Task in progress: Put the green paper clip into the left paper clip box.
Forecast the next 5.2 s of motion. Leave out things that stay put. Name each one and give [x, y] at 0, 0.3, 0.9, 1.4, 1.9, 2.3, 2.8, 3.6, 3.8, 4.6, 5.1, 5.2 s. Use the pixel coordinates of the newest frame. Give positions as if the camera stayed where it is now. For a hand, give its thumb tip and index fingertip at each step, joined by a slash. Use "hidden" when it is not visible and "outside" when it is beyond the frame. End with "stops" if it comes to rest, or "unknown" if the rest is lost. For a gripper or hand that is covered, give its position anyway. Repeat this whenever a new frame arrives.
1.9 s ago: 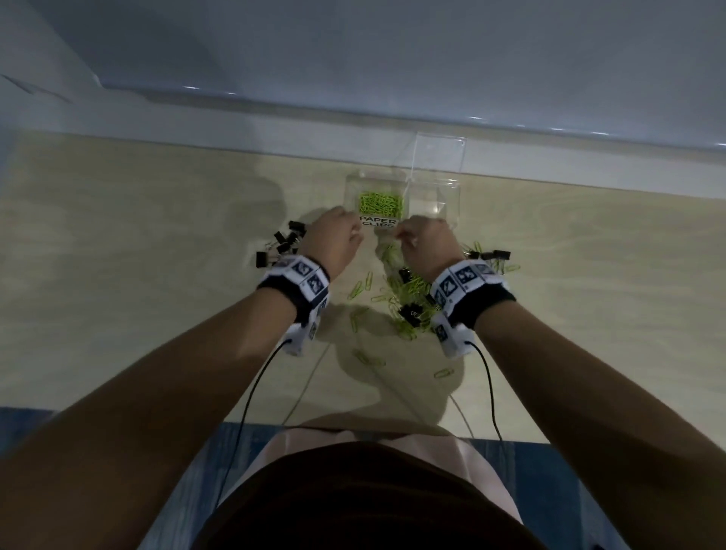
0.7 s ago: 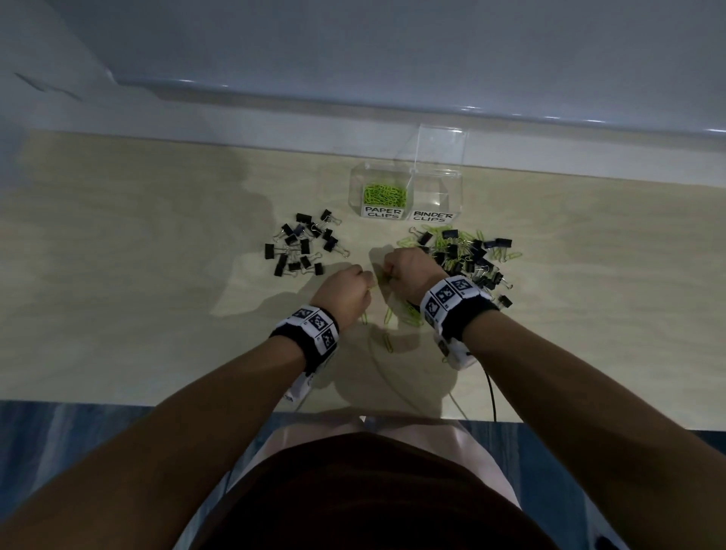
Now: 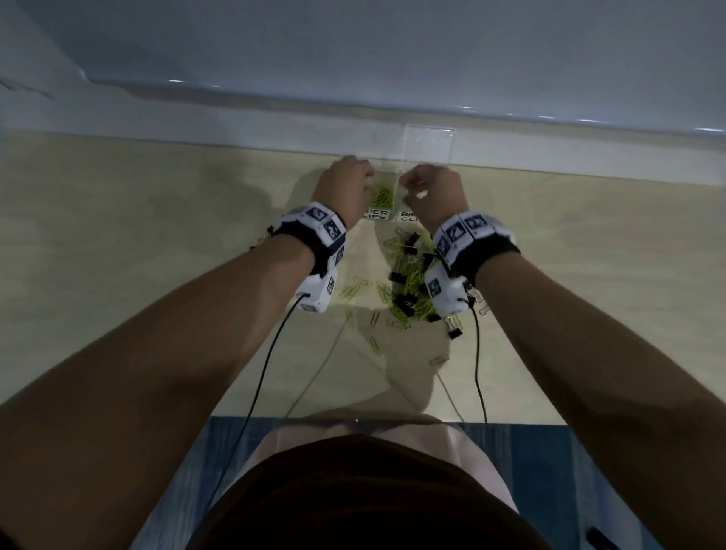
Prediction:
black binder clip: hidden [400, 278] [365, 260] [336, 244] stops
black binder clip: hidden hidden [401, 301] [399, 301] [332, 263] [316, 260] stops
black binder clip: hidden hidden hidden hidden hidden [487, 282] [538, 283] stops
left hand: [371, 186]/[372, 177] [400, 279]/[405, 268] [346, 258]/[363, 241] [398, 308]/[405, 289] [332, 273]/[328, 261] [416, 273]/[432, 259] [424, 271]/[431, 267] [419, 293]/[417, 281] [427, 296]/[424, 286] [418, 284]/[413, 282] [329, 244]/[333, 236] [345, 250]/[350, 240]
right hand: [411, 195]/[402, 188] [416, 301]/[415, 298] [450, 301]/[437, 290] [420, 317]/[419, 307] [414, 315]/[406, 300] [496, 290]/[485, 280] [453, 287]/[454, 271] [440, 323]/[446, 314] [437, 323]/[440, 318] [468, 296]/[464, 293] [433, 301]/[440, 299] [433, 299]/[440, 301]

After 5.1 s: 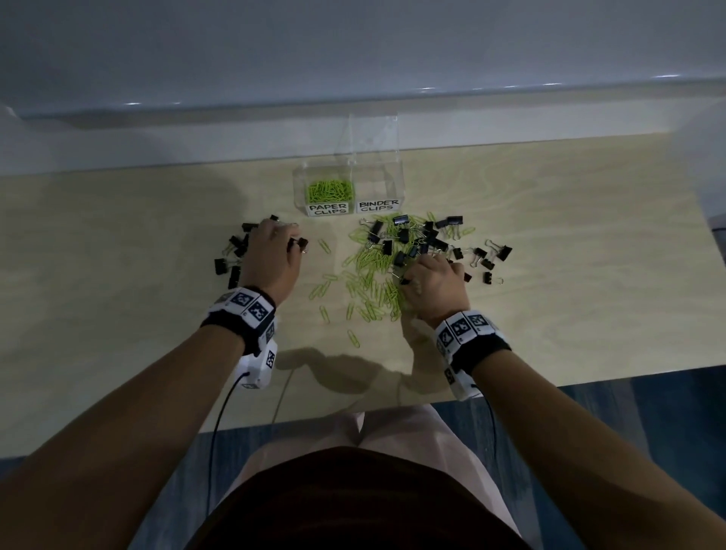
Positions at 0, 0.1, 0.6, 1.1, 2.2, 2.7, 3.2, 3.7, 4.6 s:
bunch of green paper clips: hidden hidden [396, 297] [394, 294] [339, 180] hidden hidden hidden hidden
bunch of green paper clips: hidden hidden hidden hidden hidden [383, 268] [393, 285] [364, 199] hidden
left hand: [291, 245]/[294, 236] [308, 248]/[311, 237] [356, 298]/[357, 268] [364, 320]/[344, 266] [314, 183]/[317, 181] [368, 266]/[363, 250] [370, 280]/[367, 275] [342, 236]/[342, 234] [339, 324]/[346, 271]
right hand: [404, 286]/[410, 283] [402, 283]/[410, 284] [476, 262]/[466, 257] [387, 318]/[391, 279] [346, 176]/[335, 165] [378, 284]/[391, 261] [396, 292]/[399, 292] [371, 201]/[371, 203] [394, 295]/[378, 289]

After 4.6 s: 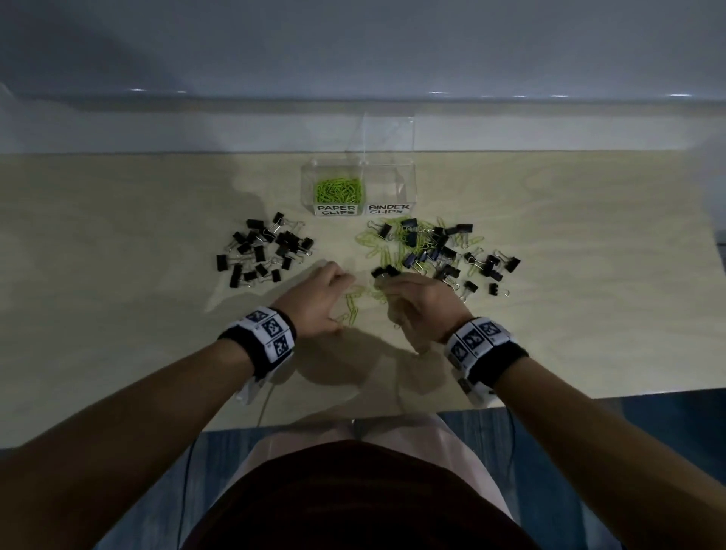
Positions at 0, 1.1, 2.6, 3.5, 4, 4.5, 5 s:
left hand: [342, 328]/[351, 275] [370, 282]/[367, 281] [378, 299]/[383, 280] [382, 288]/[384, 285] [338, 212]/[338, 211] [368, 223]/[372, 214] [346, 252]/[347, 241]
right hand: [400, 304]/[384, 297] [422, 281]/[416, 281] [406, 305]/[398, 295] [419, 295]/[418, 301] [359, 177]/[358, 179] [402, 254]/[388, 253] [394, 255]/[398, 253]

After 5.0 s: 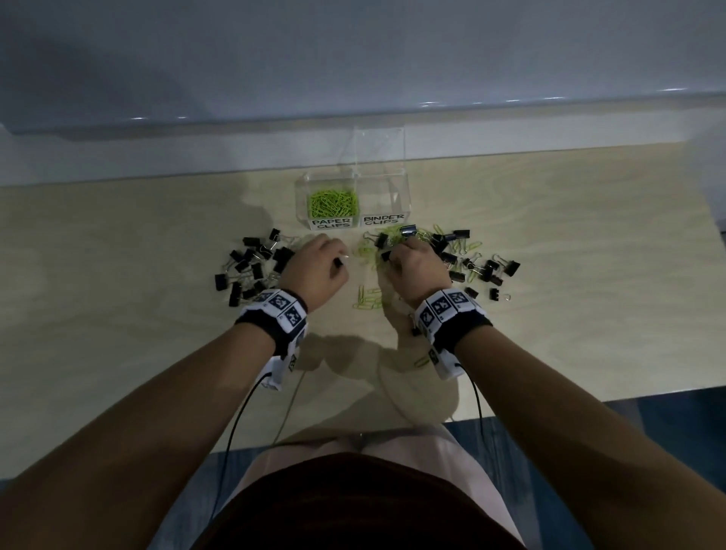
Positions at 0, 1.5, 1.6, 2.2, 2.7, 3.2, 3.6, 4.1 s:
bunch of green paper clips: hidden hidden hidden [377, 292] [376, 289] [400, 285] [358, 203] hidden
left hand: [343, 265]/[344, 254] [406, 271]/[421, 254] [409, 273]/[420, 252] [364, 265]/[369, 253] [378, 309]/[369, 269] [363, 287]/[363, 280] [349, 266]/[351, 263] [334, 189]/[337, 191]
right hand: [392, 265]/[395, 263] [455, 255]/[451, 251] [475, 257]/[474, 255] [403, 286]/[393, 272] [383, 320]/[386, 282] [402, 290]/[395, 285] [358, 207]/[358, 200] [391, 271]/[373, 270]

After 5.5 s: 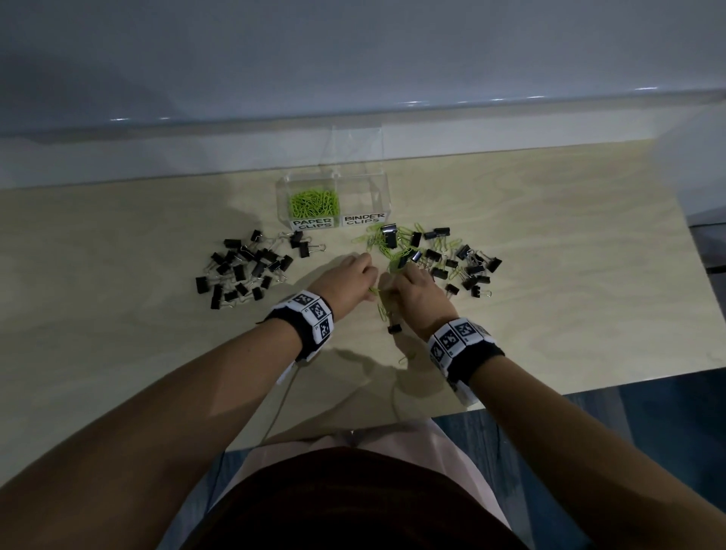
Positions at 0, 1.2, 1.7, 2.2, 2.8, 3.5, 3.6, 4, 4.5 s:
large black binder clip: [389, 236] [389, 236] [367, 241] [340, 247] [315, 255] stops
black binder clip: hidden hidden hidden hidden hidden hidden hidden [331, 263] [306, 274]
left hand: [375, 294]/[368, 280] [330, 183]/[320, 181] [397, 258]/[396, 244] [346, 258]/[343, 236] [420, 291]/[418, 277] [312, 280]/[307, 256] [323, 276]/[317, 254] [334, 273]/[327, 255] [310, 285]/[303, 266]
right hand: [396, 298]/[396, 290] [425, 216]/[414, 218] [411, 246]/[399, 234] [409, 257]/[398, 241] [462, 274]/[472, 264] [458, 283]/[450, 282] [432, 277]/[425, 279] [345, 257]/[335, 255] [320, 271]/[313, 269]

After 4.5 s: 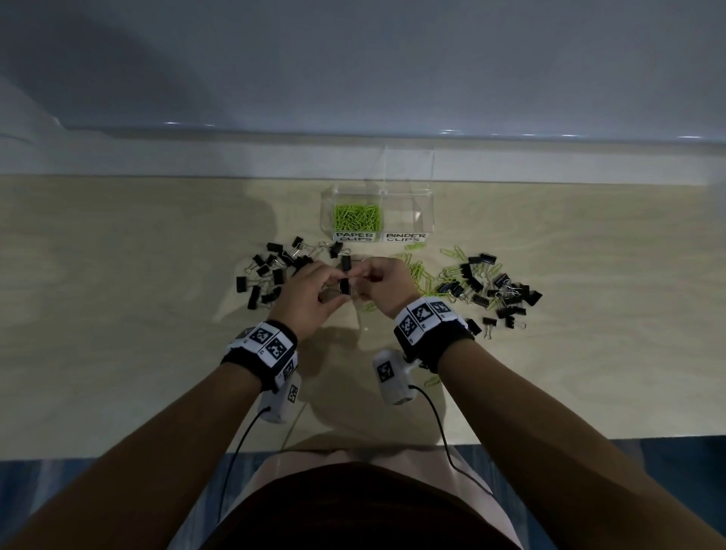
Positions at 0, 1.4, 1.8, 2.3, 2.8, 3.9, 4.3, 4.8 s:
bunch of green paper clips: hidden hidden hidden [416, 314] [408, 309] [375, 206] hidden hidden
bunch of green paper clips: hidden hidden hidden hidden hidden [386, 305] [386, 305] [401, 306]
left hand: [347, 297]/[343, 278] [359, 348]/[357, 346] [433, 298]/[434, 272] [410, 277]/[421, 246] [387, 330]/[379, 272] [363, 243]/[368, 237] [367, 211]/[367, 203] [404, 319]/[387, 291]
right hand: [358, 285]/[353, 282] [500, 338]/[495, 339] [501, 338]/[504, 337] [441, 334]/[438, 331] [405, 345]/[421, 313] [376, 207]/[371, 202] [428, 288]/[412, 287] [435, 323]/[428, 317]

